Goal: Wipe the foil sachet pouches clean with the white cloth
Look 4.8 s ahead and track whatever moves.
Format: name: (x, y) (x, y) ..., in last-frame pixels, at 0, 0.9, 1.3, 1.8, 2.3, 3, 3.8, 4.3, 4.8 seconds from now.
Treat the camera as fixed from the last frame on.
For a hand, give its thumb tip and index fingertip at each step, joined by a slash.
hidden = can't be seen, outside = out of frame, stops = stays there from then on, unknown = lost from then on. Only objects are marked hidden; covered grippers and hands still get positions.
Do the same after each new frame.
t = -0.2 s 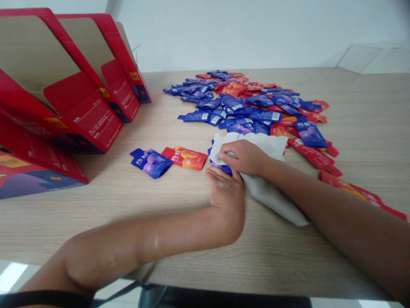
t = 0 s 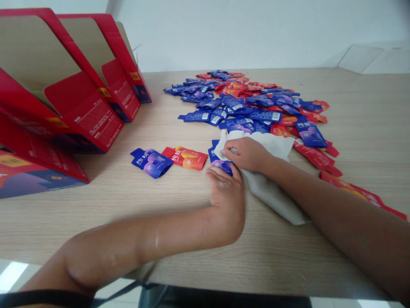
right hand: (224, 152)/(226, 156) (228, 143)/(227, 149) (221, 157)/(222, 162) (224, 151)/(226, 156) (230, 143)/(235, 150) (221, 155)/(227, 161) (228, 144)/(233, 152) (218, 158)/(225, 163) (222, 149)/(230, 157)

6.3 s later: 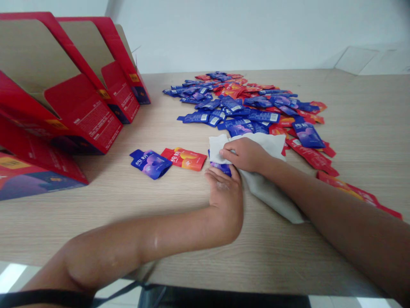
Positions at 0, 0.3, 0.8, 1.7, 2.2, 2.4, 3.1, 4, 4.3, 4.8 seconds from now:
right hand: (221, 152)/(228, 159) (224, 149)/(230, 156) (228, 141)/(232, 150) (223, 150)/(230, 157) (228, 143)/(234, 151) (228, 139)/(233, 149) (222, 152)/(227, 158) (219, 154)/(224, 160) (220, 154)/(226, 161) (224, 149)/(231, 156)

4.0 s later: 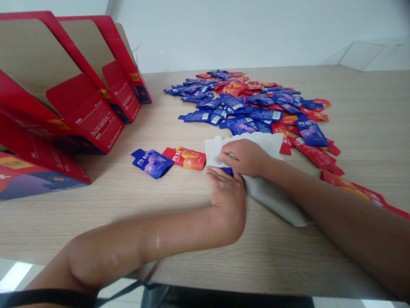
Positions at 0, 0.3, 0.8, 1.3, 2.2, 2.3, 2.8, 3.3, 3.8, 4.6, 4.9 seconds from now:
white cloth: (254, 179) (256, 177) (260, 175) (259, 176) (261, 175) (264, 174) (255, 178) (255, 179) (262, 175) (255, 179) (258, 177)
right hand: (221, 154)/(226, 159) (222, 153)/(228, 160) (226, 148)/(233, 155) (225, 145)/(229, 152) (226, 148)/(232, 154) (228, 147)/(234, 153) (221, 150)/(227, 158) (221, 154)/(227, 161) (226, 147)/(233, 154) (220, 157)/(223, 162) (223, 152)/(227, 159)

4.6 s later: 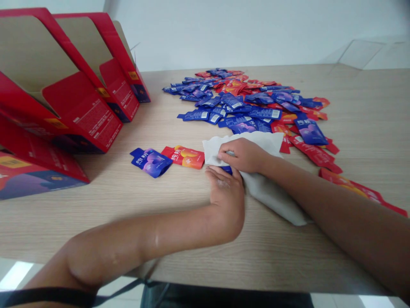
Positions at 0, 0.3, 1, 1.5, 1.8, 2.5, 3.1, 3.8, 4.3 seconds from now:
white cloth: (254, 177) (257, 176) (261, 174) (255, 177) (259, 174) (253, 178) (262, 173) (254, 177) (263, 172)
right hand: (219, 156)/(221, 161) (221, 151)/(226, 157) (226, 140)/(229, 148) (220, 153)/(226, 159) (224, 148)/(231, 155) (218, 156)/(225, 164) (227, 144)/(233, 152) (220, 154)/(225, 160) (229, 141)/(235, 150)

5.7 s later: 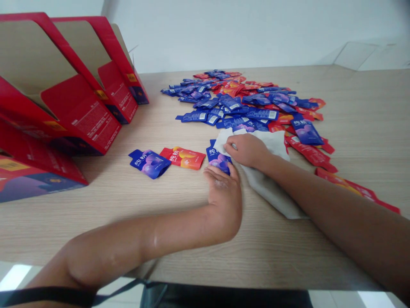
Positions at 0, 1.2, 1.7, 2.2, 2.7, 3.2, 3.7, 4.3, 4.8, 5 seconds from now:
white cloth: (259, 173) (259, 173) (251, 178) (256, 174) (252, 176) stops
right hand: (226, 145)/(230, 150) (223, 144)/(230, 152) (216, 157)/(222, 160) (222, 147)/(227, 153) (217, 155)/(224, 161) stops

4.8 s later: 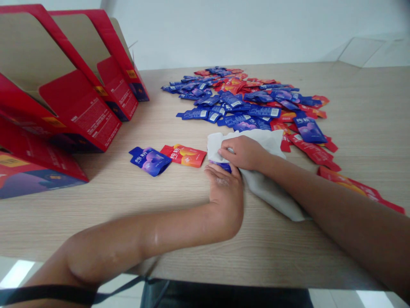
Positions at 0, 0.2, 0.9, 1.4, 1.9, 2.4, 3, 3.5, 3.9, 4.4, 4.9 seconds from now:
left hand: (227, 176)/(226, 163) (227, 176)/(226, 163) (227, 176)/(225, 162) (227, 176)/(225, 162) (227, 175)/(218, 168) (227, 176)/(228, 162) (227, 176)/(220, 170) (228, 177)/(230, 163) (228, 176)/(224, 168) (228, 176)/(227, 164) (228, 176)/(229, 162)
right hand: (220, 151)/(226, 157) (221, 151)/(226, 157) (221, 151)/(226, 157) (220, 151)/(227, 156) (214, 157)/(219, 162) (222, 149)/(225, 150) (215, 159)/(221, 164) (225, 145)/(230, 150) (217, 153)/(221, 158) (220, 151)/(226, 158) (228, 140)/(232, 145)

